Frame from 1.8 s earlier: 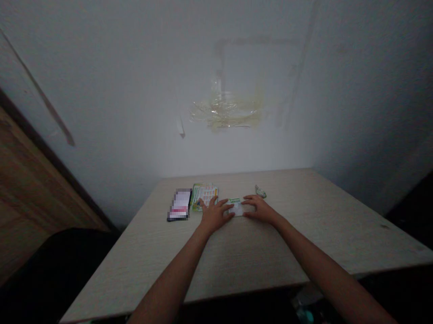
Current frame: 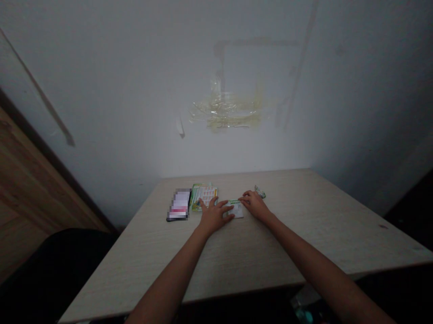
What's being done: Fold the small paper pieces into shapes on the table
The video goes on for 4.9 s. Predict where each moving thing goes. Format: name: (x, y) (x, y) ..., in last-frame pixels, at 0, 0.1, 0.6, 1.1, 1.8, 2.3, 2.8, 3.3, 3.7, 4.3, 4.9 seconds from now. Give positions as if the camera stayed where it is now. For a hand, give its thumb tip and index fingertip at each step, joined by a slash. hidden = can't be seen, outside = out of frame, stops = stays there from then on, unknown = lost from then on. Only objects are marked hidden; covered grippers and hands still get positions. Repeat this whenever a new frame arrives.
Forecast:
right hand: (241, 201)/(238, 199) (241, 201)/(238, 199) (241, 203)/(240, 200) (241, 205)/(240, 200) (243, 213)/(241, 201) (244, 218)/(241, 202) (244, 216)/(241, 203) (244, 212)/(244, 212) (243, 207)/(242, 207) (242, 202)/(240, 201) (242, 202)/(239, 199)

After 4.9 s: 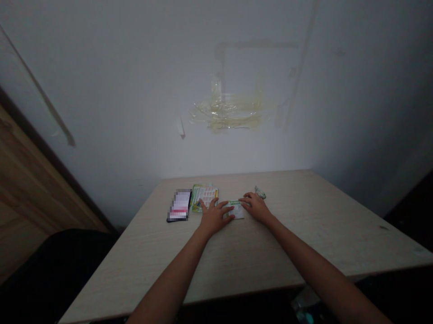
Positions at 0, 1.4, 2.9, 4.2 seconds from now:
right hand: (242, 203)/(239, 200) (241, 214)/(237, 212) (240, 214)/(237, 210) (241, 210)/(237, 210)

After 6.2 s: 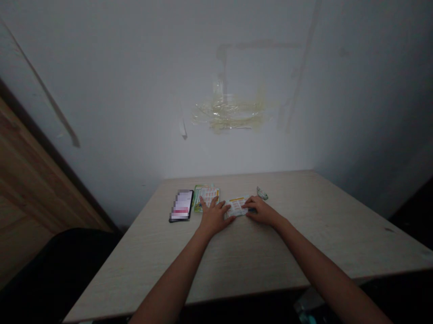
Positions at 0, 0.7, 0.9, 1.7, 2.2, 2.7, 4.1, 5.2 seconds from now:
left hand: (235, 218)/(232, 208) (234, 217)/(235, 210) (233, 216)/(235, 210) (233, 208)/(232, 205) (232, 208)/(233, 204) (233, 210)/(235, 211) stops
right hand: (248, 215)/(242, 207) (247, 213)/(243, 209) (247, 212)/(243, 210) (246, 206)/(245, 206) (247, 206)/(244, 199) (248, 208)/(243, 208) (244, 208)/(240, 205) (242, 210)/(237, 206)

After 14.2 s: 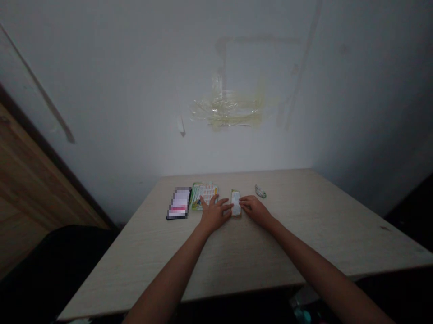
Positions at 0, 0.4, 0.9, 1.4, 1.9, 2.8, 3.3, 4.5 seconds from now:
right hand: (241, 206)/(237, 204) (242, 207)/(239, 205) (243, 205)/(241, 205) (243, 201)/(240, 200) (242, 197)/(239, 195) (241, 200)/(239, 200) (241, 204)/(238, 202) (243, 218)/(238, 203)

